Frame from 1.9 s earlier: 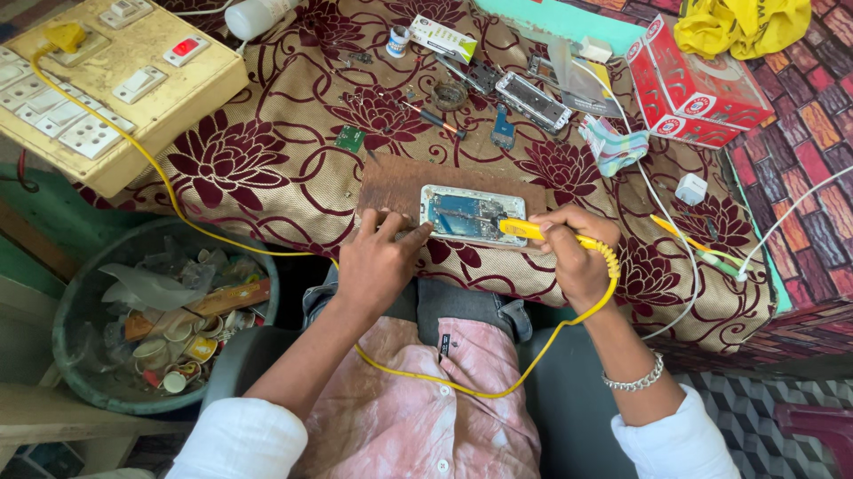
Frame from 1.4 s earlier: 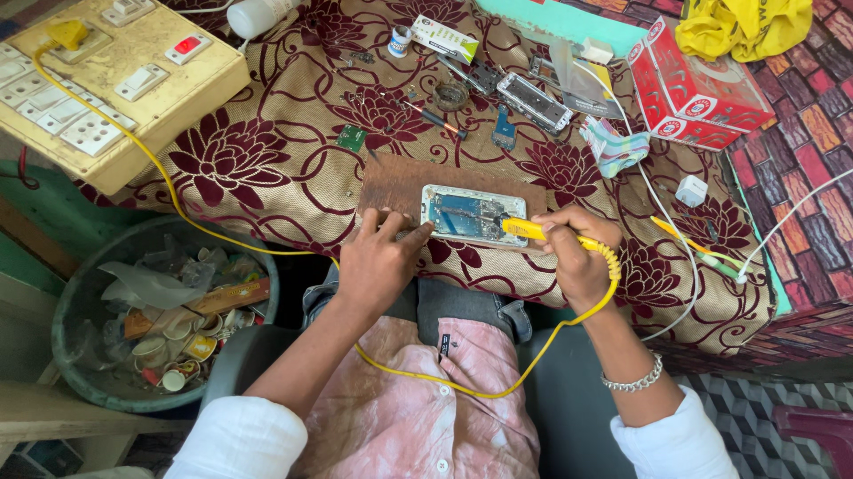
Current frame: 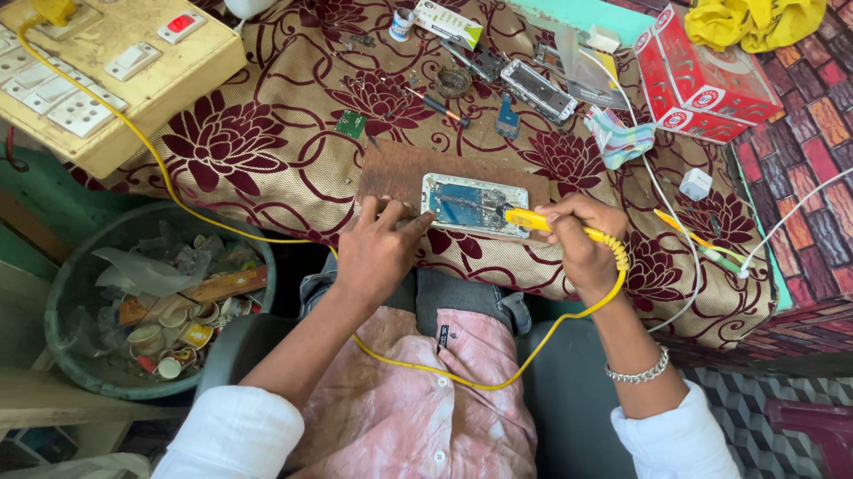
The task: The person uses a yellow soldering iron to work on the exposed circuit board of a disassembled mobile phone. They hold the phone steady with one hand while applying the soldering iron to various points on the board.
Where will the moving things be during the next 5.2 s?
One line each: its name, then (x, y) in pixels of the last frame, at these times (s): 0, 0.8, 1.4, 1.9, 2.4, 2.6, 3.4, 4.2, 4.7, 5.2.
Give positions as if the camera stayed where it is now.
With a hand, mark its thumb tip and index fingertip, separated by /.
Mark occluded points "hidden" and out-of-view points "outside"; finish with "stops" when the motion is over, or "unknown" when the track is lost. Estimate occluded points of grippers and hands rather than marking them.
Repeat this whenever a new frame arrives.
yellow soldering iron: (530, 220) (518, 232) (535, 217) (533, 218) (530, 220) (529, 221) (529, 222) (522, 226) (512, 230) (506, 223)
right hand: (559, 216)/(545, 219) (537, 242)/(535, 239) (564, 210)/(548, 213) (561, 214)/(547, 215) (559, 218)/(542, 216) (560, 218)/(542, 216) (556, 219)/(542, 216) (546, 227)/(541, 229) (533, 240)/(530, 234) (525, 228)/(524, 228)

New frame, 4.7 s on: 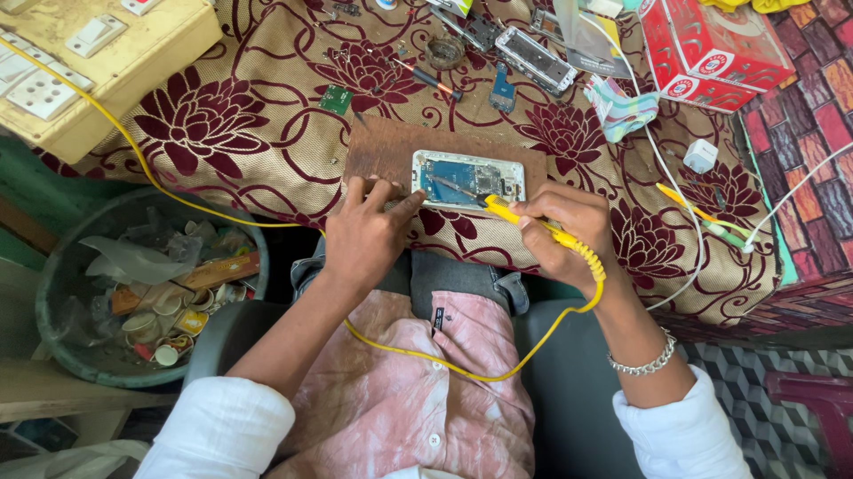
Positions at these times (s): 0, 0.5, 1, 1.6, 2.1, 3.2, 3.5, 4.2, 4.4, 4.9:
right hand: (529, 222)/(527, 215) (522, 210)/(521, 209) (540, 207)/(533, 202) (534, 197)/(524, 195) (536, 200)/(531, 200) (540, 205)/(534, 203) (542, 207)/(535, 206) (545, 206)/(535, 202) (545, 205)/(535, 202) (540, 211)/(535, 211)

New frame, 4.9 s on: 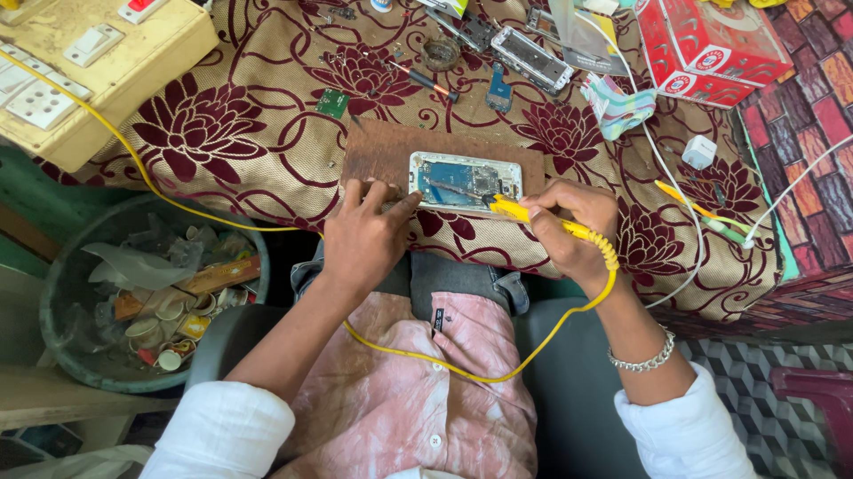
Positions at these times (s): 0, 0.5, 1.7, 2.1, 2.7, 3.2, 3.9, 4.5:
yellow soldering iron: (513, 210) (575, 199) (581, 190) (573, 194) (575, 194) (569, 180) (558, 192) (546, 196)
right hand: (538, 210)/(533, 210) (607, 190)/(592, 189) (615, 181)/(598, 179) (605, 185)/(590, 183) (606, 184)/(589, 181) (597, 175)/(587, 173) (588, 183)/(575, 183) (574, 190)/(567, 189)

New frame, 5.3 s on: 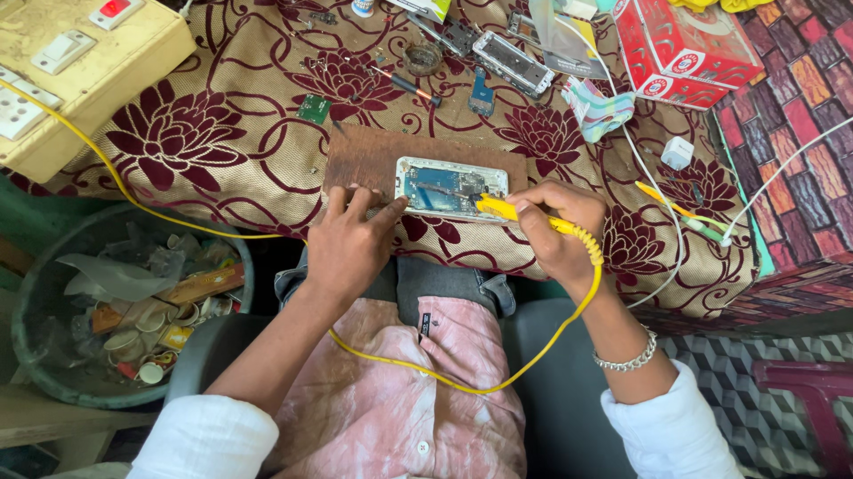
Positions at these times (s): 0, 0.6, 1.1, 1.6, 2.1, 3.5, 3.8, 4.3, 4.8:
yellow soldering iron: (501, 209) (498, 207) (492, 213) (494, 211) (498, 210) (492, 225) (498, 220) (506, 216) (507, 219)
right hand: (524, 204)/(515, 200) (522, 202)/(514, 198) (511, 206)/(506, 204) (515, 210)/(508, 205) (520, 207)/(513, 201) (513, 228)/(518, 225) (524, 218)/(522, 225) (529, 205)/(524, 215) (534, 208)/(527, 220)

